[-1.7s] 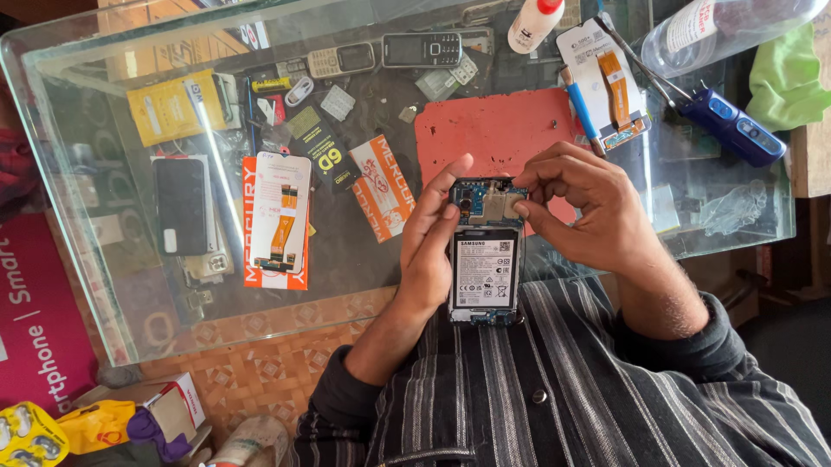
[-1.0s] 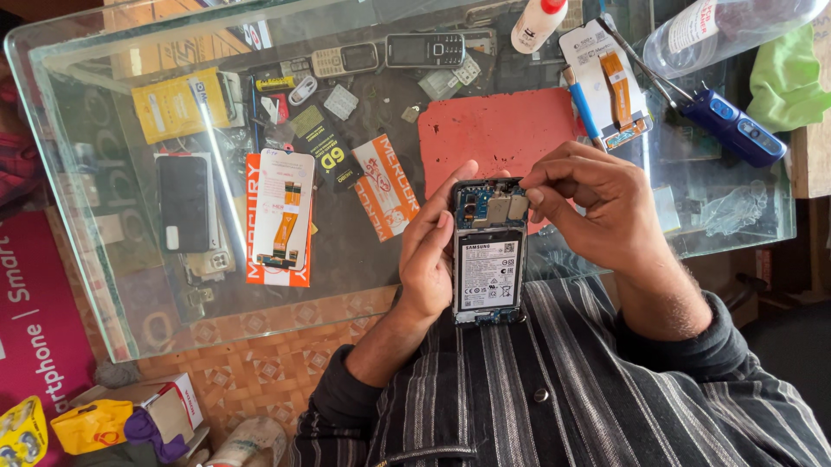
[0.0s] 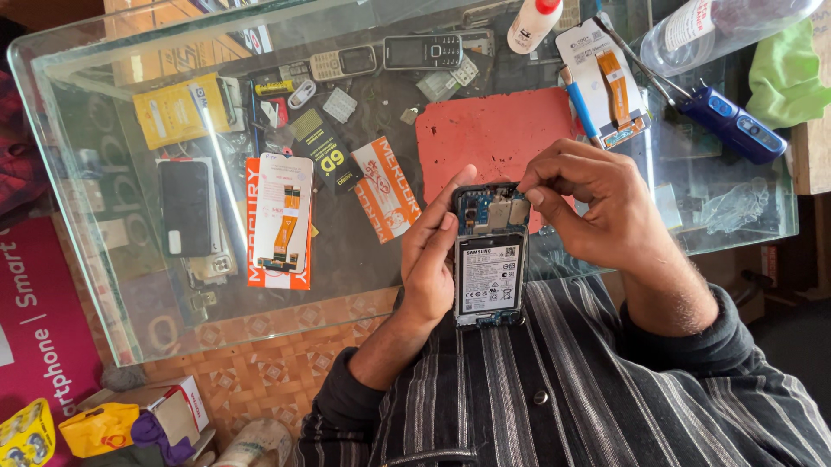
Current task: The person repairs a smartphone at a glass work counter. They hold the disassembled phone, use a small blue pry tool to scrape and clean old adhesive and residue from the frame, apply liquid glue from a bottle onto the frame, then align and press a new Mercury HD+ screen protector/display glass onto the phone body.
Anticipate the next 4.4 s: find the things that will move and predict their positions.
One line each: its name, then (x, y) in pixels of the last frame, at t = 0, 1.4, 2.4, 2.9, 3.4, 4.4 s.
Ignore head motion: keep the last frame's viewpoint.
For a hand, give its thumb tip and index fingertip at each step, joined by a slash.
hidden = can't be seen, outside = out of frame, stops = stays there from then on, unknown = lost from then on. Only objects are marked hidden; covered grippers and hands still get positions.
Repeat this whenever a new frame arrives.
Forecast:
disassembled smartphone: (491, 254) (502, 272) (476, 247) (476, 245) (463, 235) (447, 219)
left hand: (450, 220)/(466, 173) (507, 237)/(505, 212) (466, 210)/(462, 185) (466, 208)/(461, 185) (447, 194)/(445, 177) (420, 183)/(419, 169)
right hand: (535, 193)/(529, 189) (513, 216)/(537, 213) (514, 221)/(524, 228) (514, 220)/(523, 227) (506, 237)/(510, 237) (502, 240)/(504, 244)

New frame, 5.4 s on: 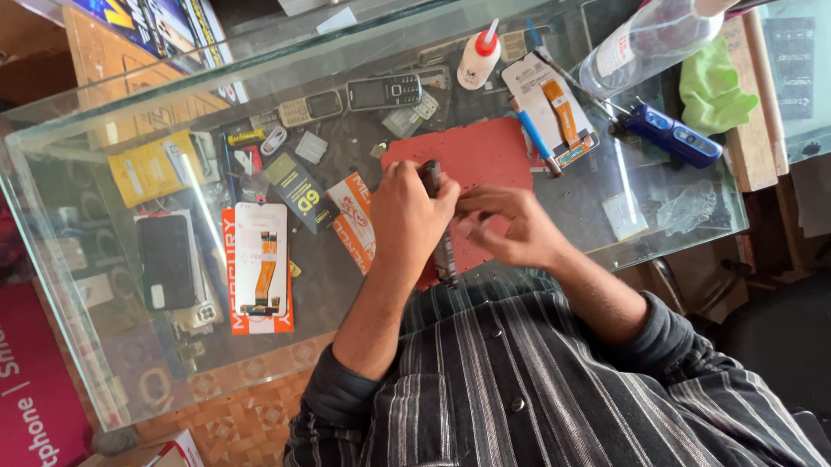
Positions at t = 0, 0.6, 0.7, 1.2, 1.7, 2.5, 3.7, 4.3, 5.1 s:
disassembled smartphone: (439, 223) (416, 235) (421, 233) (430, 233) (429, 231) stops
small blue pry tool: (536, 140) (501, 162) (468, 187) (444, 186) (461, 204) hidden (438, 172) (441, 176) (455, 190)
left hand: (445, 175)/(420, 179) (407, 187)/(405, 189) (407, 185)/(405, 183) (415, 185)/(415, 180) (414, 182)/(412, 184) (405, 178)/(404, 185) stops
right hand: (466, 228)/(454, 210) (502, 169)/(508, 145) (470, 194)/(465, 171) (447, 200)/(441, 178) (465, 209)/(457, 194) (486, 276)/(466, 249) (451, 184)/(441, 164) (453, 189)/(442, 171) (465, 216)/(451, 188)

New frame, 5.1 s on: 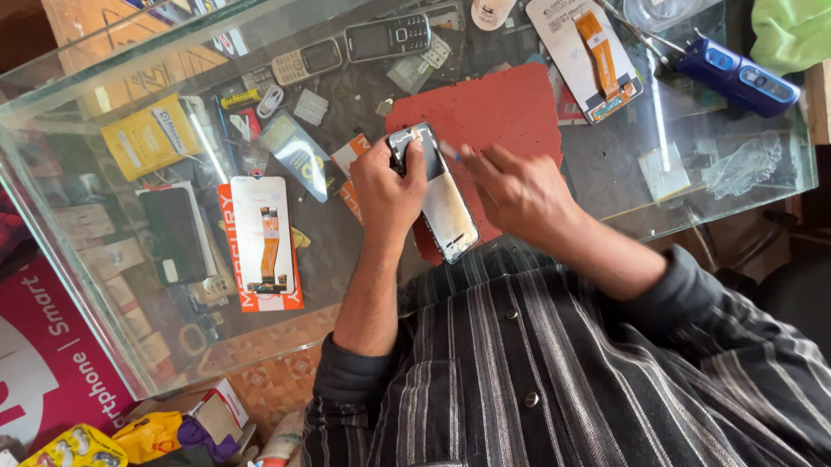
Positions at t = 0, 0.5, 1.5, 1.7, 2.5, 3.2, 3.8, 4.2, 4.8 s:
disassembled smartphone: (438, 193) (437, 191) (438, 192) (439, 190) (442, 188) (426, 183) (427, 190) (431, 208) (426, 207)
small blue pry tool: (469, 156) (469, 160) (456, 137) (458, 136) (504, 219) (504, 211) (509, 193) (491, 190) (490, 205)
left hand: (416, 141)/(414, 145) (416, 138)/(412, 148) (417, 138)/(416, 138) (418, 138)/(417, 144) (421, 137)/(419, 142) (399, 166)/(388, 150) (403, 182)/(382, 167) (421, 201)/(396, 209) (417, 196)/(391, 206)
right hand: (482, 181)/(465, 151) (486, 192)/(461, 151) (469, 151)/(456, 133) (467, 150)/(456, 136) (509, 232)/(491, 206) (519, 237)/(505, 202) (513, 200)/(507, 178) (501, 210)/(500, 183) (498, 218)/(493, 192)

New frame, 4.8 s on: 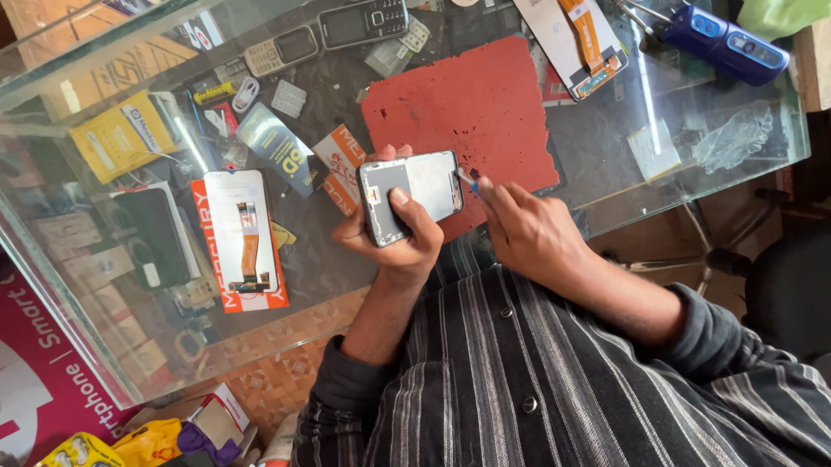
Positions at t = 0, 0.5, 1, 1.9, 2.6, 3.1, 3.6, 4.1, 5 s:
disassembled smartphone: (410, 195) (403, 189) (393, 182) (407, 191) (407, 193) (405, 191) (399, 184) (401, 189) (442, 218)
small blue pry tool: (478, 191) (472, 173) (469, 167) (486, 211) (480, 195) (478, 199) (471, 168) (526, 112) (508, 106)
left hand: (401, 184)/(374, 195) (388, 176)/(364, 191) (375, 168)/(348, 172) (399, 181)/(369, 192) (396, 183)/(365, 191) (394, 182)/(364, 189) (382, 170)/(355, 181) (386, 177)/(354, 185) (438, 219)/(397, 227)
right hand: (487, 204)/(481, 177) (488, 199)/(480, 165) (497, 186)/(470, 156) (494, 226)/(481, 195) (491, 218)/(486, 190) (488, 218)/(482, 180) (483, 186)/(473, 153) (528, 146)/(521, 112) (478, 167)/(482, 166)

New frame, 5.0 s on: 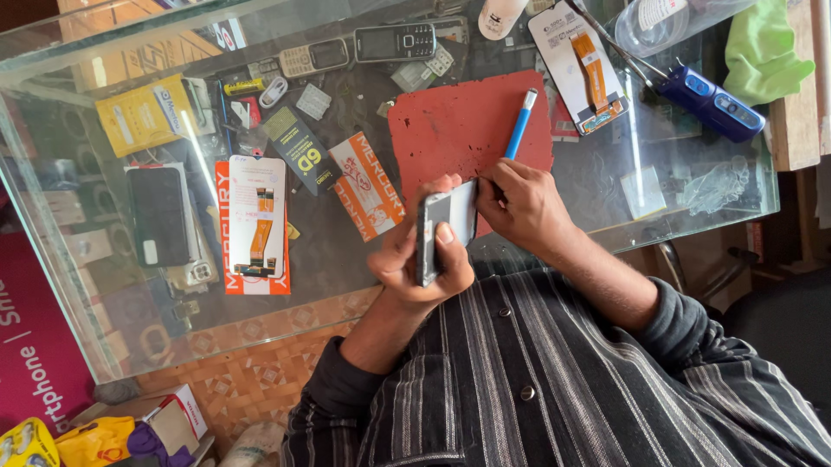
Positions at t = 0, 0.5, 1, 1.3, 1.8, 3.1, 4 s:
disassembled smartphone: (448, 226) (433, 220) (410, 194) (411, 195) (410, 196) (439, 190) (438, 183)
small blue pry tool: (518, 132) (519, 130) (500, 158) (489, 199) (484, 207) (458, 136) (460, 142)
left hand: (447, 222)/(411, 223) (425, 213)/(390, 217) (398, 187)/(372, 192) (400, 185)/(372, 191) (400, 187)/(373, 194) (430, 142)/(414, 132) (424, 136)/(411, 128)
right hand: (484, 185)/(488, 185) (486, 181)/(488, 185) (501, 176)/(512, 162) (488, 204)/(482, 179) (492, 221)/(483, 193) (469, 147)/(455, 125) (468, 151)/(464, 141)

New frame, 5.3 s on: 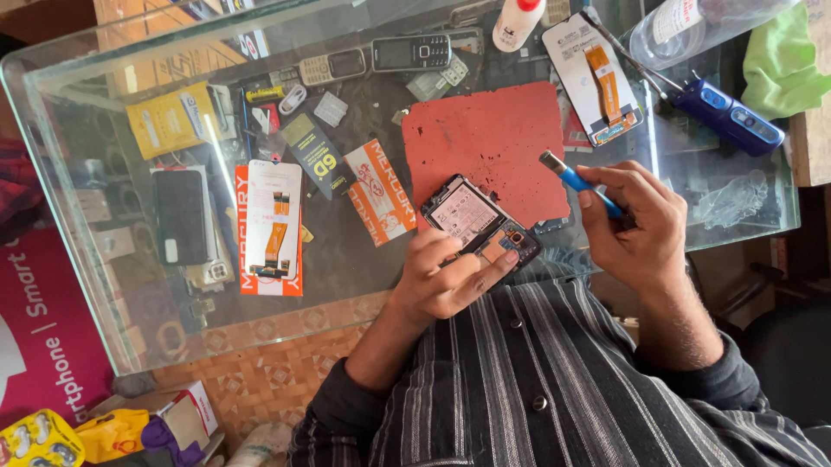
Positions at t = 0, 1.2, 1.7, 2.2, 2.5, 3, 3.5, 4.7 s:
disassembled smartphone: (479, 226) (442, 179) (443, 178) (426, 150) (425, 151) (423, 146) (448, 185) (445, 184)
small blue pry tool: (584, 188) (481, 136) (488, 157) (512, 186) (496, 201) (478, 238) (471, 133) (489, 182)
left hand: (503, 257)/(517, 261) (438, 127)/(427, 119) (437, 127)/(426, 117) (414, 110)/(404, 102) (406, 126)/(391, 117) (406, 120)/(393, 110) (444, 133)/(431, 126) (442, 133)/(430, 127)
right hand: (586, 188)/(585, 174) (485, 142)/(469, 118) (498, 175)/(480, 149) (521, 212)/(505, 175) (500, 228)/(484, 196) (485, 250)/(464, 223) (483, 155)/(466, 122) (504, 205)/(485, 169)

